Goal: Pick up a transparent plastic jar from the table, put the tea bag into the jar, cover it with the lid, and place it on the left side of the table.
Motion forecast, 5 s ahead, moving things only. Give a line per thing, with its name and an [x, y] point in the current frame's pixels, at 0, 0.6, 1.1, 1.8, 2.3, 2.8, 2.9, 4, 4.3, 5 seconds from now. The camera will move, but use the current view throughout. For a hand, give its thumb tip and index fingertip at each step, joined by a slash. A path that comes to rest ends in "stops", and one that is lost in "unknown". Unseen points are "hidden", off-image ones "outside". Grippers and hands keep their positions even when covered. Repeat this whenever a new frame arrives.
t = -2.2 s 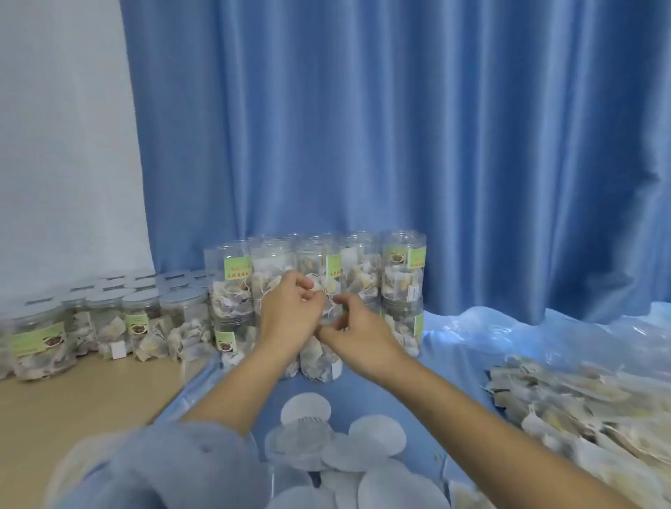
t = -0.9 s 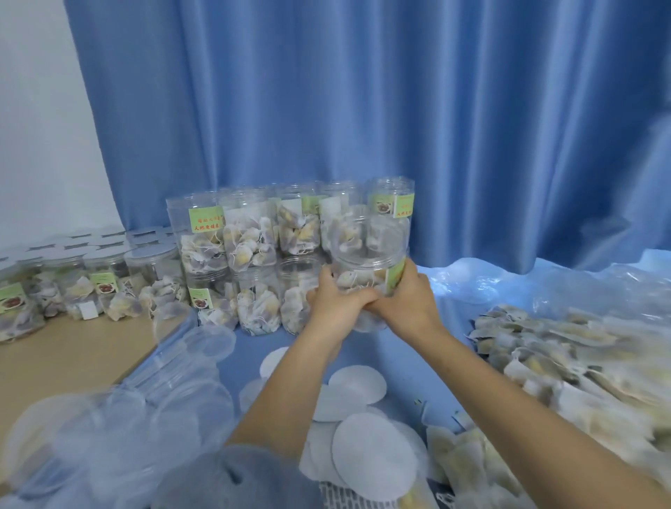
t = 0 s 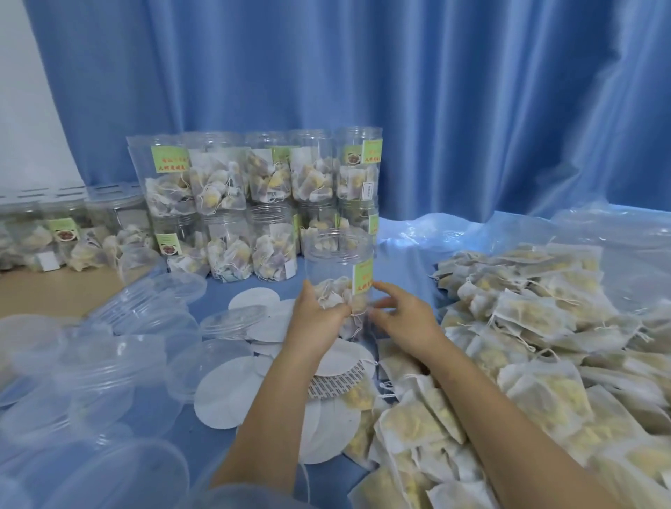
white tea bag: [398, 362] [392, 351] [349, 271] hidden hidden hidden hidden hidden hidden hidden
round white seal liner with printed side: [335, 357] [335, 357] [335, 357] [328, 358] [323, 360] [316, 293] [313, 287] [297, 267] [301, 253] [329, 235]
clear plastic lid: [233, 321] [233, 321] [233, 321] [233, 321] [217, 323] hidden hidden [302, 262] [305, 250] [335, 237]
left hand: [351, 304]/[310, 273] [321, 299]/[299, 290] [303, 296]/[306, 289] [248, 305]/[255, 299] [261, 326]/[252, 313] [240, 292]/[256, 284] [234, 271]/[253, 264] [278, 276]/[278, 260] [302, 255]/[295, 245] [285, 283]/[288, 275]
right hand: [368, 307]/[368, 287] [366, 325]/[361, 315] [341, 233]/[345, 246] [258, 361]/[294, 335] [286, 345]/[332, 353] [328, 255]/[329, 278] [330, 244]/[331, 273] [299, 280]/[326, 236] [265, 291]/[325, 193] [312, 255]/[332, 206]

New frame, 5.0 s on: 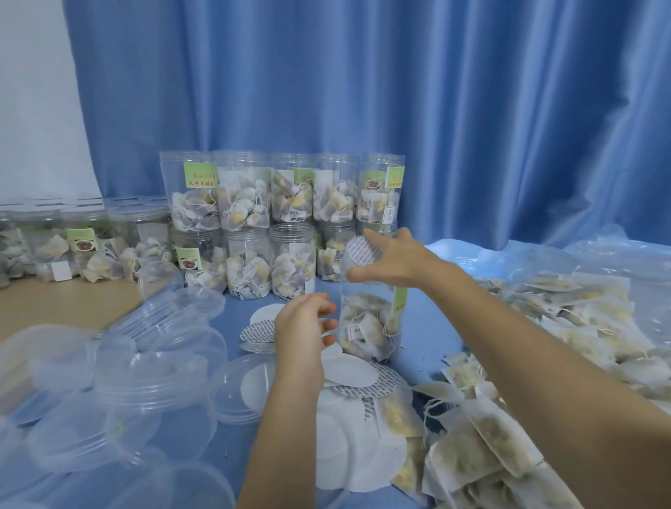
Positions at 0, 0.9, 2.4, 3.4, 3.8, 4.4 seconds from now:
clear plastic jar of tea bags: [371, 310] [373, 288] [326, 295] [332, 304] [331, 297] [354, 256]
round white seal liner with printed side: [364, 255] [420, 257] hidden hidden [371, 268] [366, 218]
clear plastic lid: [366, 257] [418, 258] [388, 293] [392, 303] [370, 270] [367, 222]
left hand: [325, 302]/[329, 293] [341, 273]/[338, 297] [301, 273]/[271, 285] [306, 278]/[289, 289] [292, 283]/[306, 293] [388, 276]/[345, 223]
right hand: [349, 274]/[364, 227] [380, 285]/[422, 219] [393, 269]/[392, 248] [371, 337]/[381, 253] [354, 299]/[386, 240] [360, 261]/[410, 200]

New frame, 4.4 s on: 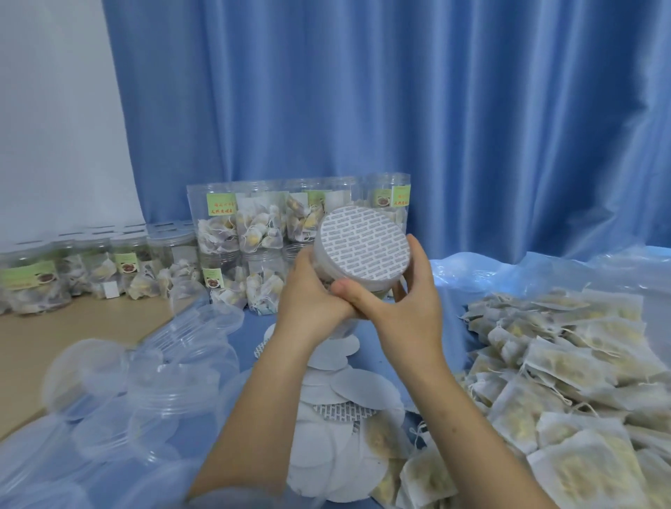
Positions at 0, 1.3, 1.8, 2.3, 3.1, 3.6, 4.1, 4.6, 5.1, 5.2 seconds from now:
clear plastic jar of tea bags: [351, 278] [60, 347] [90, 281] stops
clear plastic jar of tea bags: [298, 274] [298, 274] [298, 274] [298, 274] [304, 263] [345, 271] [397, 353] [366, 339] stops
white tea bag: [432, 412] [432, 412] [432, 412] [432, 412] [432, 412] [432, 412] [432, 412] [427, 420] [376, 300] [370, 316]
round white seal liner with printed side: [363, 242] [44, 290] [74, 248] [74, 248] [74, 248] [74, 248] hidden hidden hidden hidden
clear plastic lid: [362, 247] [47, 295] [76, 251] stops
left hand: [370, 301]/[334, 251] [10, 343]/outside [77, 318]/[75, 289] [267, 260]/[272, 255] [285, 265]/[285, 257] [338, 245]/[327, 239] [378, 311]/[364, 295] [354, 316]/[349, 296] [315, 331]/[322, 318] [310, 336]/[318, 322]
right hand: [330, 291]/[386, 231] outside [68, 308]/[68, 287] [258, 248]/[255, 253] [316, 267]/[320, 257] [351, 265]/[362, 245] [396, 323]/[405, 295] [413, 414]/[401, 394] [386, 275]/[386, 280] [380, 286]/[383, 290]

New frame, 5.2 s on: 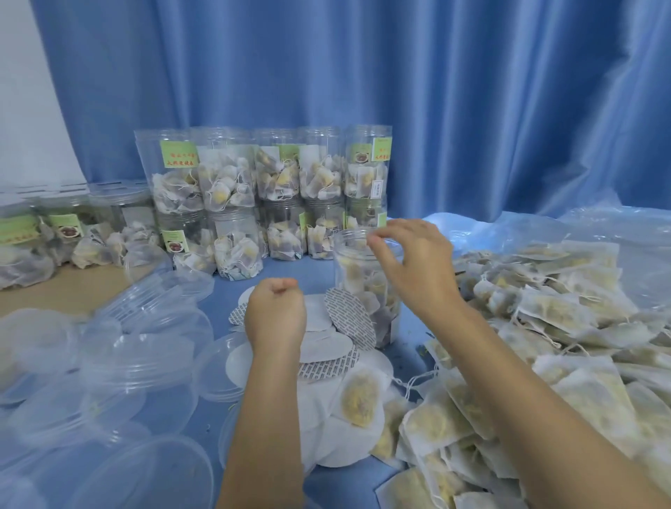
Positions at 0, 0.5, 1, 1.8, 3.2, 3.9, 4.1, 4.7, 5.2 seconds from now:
clear plastic jar of tea bags: [367, 287] [367, 287] [367, 287] [367, 287] [362, 236] [337, 267] [332, 266] [341, 256] [364, 227]
round white seal liner with printed side: [350, 318] [337, 313] [324, 265] [319, 251] [420, 201] [405, 219] [401, 223] [391, 235] [386, 189]
clear plastic lid: [226, 366] [223, 372] [272, 255] [319, 249] [409, 207] [388, 264] [386, 261] [386, 237] [383, 194]
left hand: [291, 294]/[300, 279] [267, 345]/[215, 326] [274, 254]/[256, 234] [314, 259]/[302, 238] [317, 222]/[329, 234] [301, 241]/[301, 249] [303, 242]/[304, 251] [297, 237]/[312, 254] [370, 262]/[361, 213]
right hand: [369, 237]/[371, 242] [341, 292]/[356, 310] [336, 242]/[352, 283] [323, 252]/[343, 197] [382, 223]/[401, 161] [384, 241]/[383, 237] [394, 229]/[383, 229] [361, 264]/[391, 194] [351, 236]/[395, 184]

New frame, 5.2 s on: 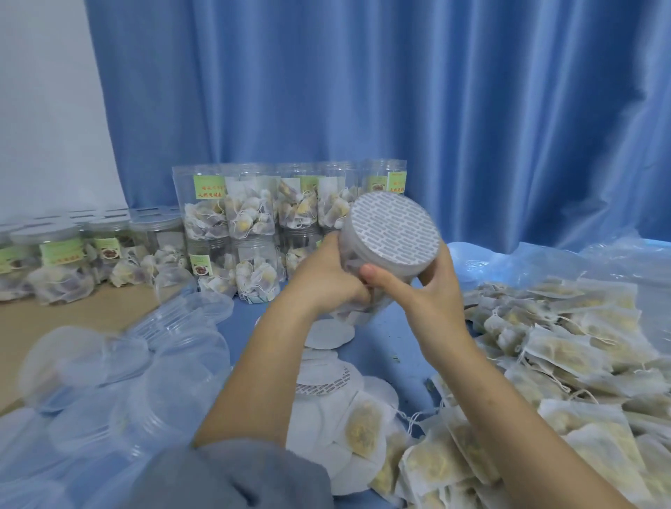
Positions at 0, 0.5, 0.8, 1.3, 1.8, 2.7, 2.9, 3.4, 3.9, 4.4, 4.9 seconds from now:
clear plastic jar of tea bags: [372, 262] [213, 194] [31, 229] [47, 322] [97, 260] [100, 265] stops
clear plastic jar of tea bags: [251, 200] [251, 200] [251, 200] [251, 200] [251, 200] [251, 198] [252, 199] [294, 218] [398, 312] [386, 322] [386, 322]
white tea bag: [363, 427] [363, 427] [363, 427] [363, 427] [363, 427] [363, 427] [363, 427] [363, 427] [363, 427] [363, 427] [358, 395]
round white seal liner with printed side: [394, 228] [227, 147] [25, 170] [37, 265] [85, 228] [90, 230] [90, 230] [90, 230] [90, 230] [90, 230] hidden
clear plastic lid: [391, 232] [230, 154] [34, 178] [44, 271] [89, 232] stops
left hand: [375, 298]/[369, 249] [205, 230]/[178, 185] outside [17, 310]/outside [86, 292]/[83, 264] [261, 203]/[235, 156] [245, 198]/[240, 171] [298, 215]/[277, 174] [394, 321]/[383, 278] [333, 333]/[330, 295] [312, 352]/[309, 351]
right hand: [356, 275]/[401, 225] [130, 201]/[205, 151] outside outside [105, 275]/[103, 268] [280, 197]/[286, 183] [279, 208]/[287, 194] [288, 203]/[298, 157] [398, 324]/[411, 283] [387, 340]/[402, 337] [349, 374]/[356, 350]

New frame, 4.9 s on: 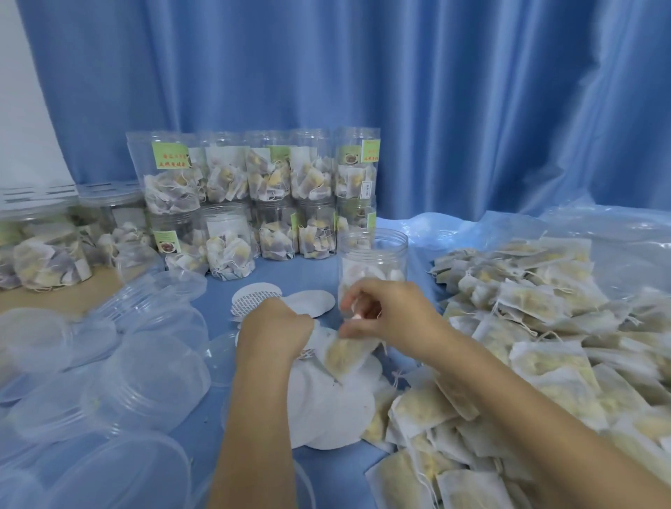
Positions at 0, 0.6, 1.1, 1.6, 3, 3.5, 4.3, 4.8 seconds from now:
clear plastic jar of tea bags: [372, 275] [372, 275] [372, 275] [372, 275] [372, 275] [372, 275] [371, 287] [357, 251]
round white seal liner with printed side: [308, 303] [291, 306] [301, 304] [316, 250] [290, 276] [289, 270] [365, 241] [424, 206]
clear plastic lid: [274, 400] [274, 400] [271, 398] [262, 314] [266, 278] [266, 266] [354, 241] [406, 211]
left hand: [295, 319]/[291, 320] [246, 340]/[227, 332] [274, 373]/[268, 351] [225, 321]/[237, 314] [263, 260]/[262, 252] [270, 252]/[275, 240] [278, 262]/[302, 260] [311, 245]/[288, 262]
right hand: [335, 335]/[341, 312] [269, 335]/[280, 322] [301, 313]/[309, 326] [336, 238]/[336, 239] [281, 314]/[292, 284] [285, 273]/[303, 204] [338, 262]/[339, 221] [392, 213]/[403, 161]

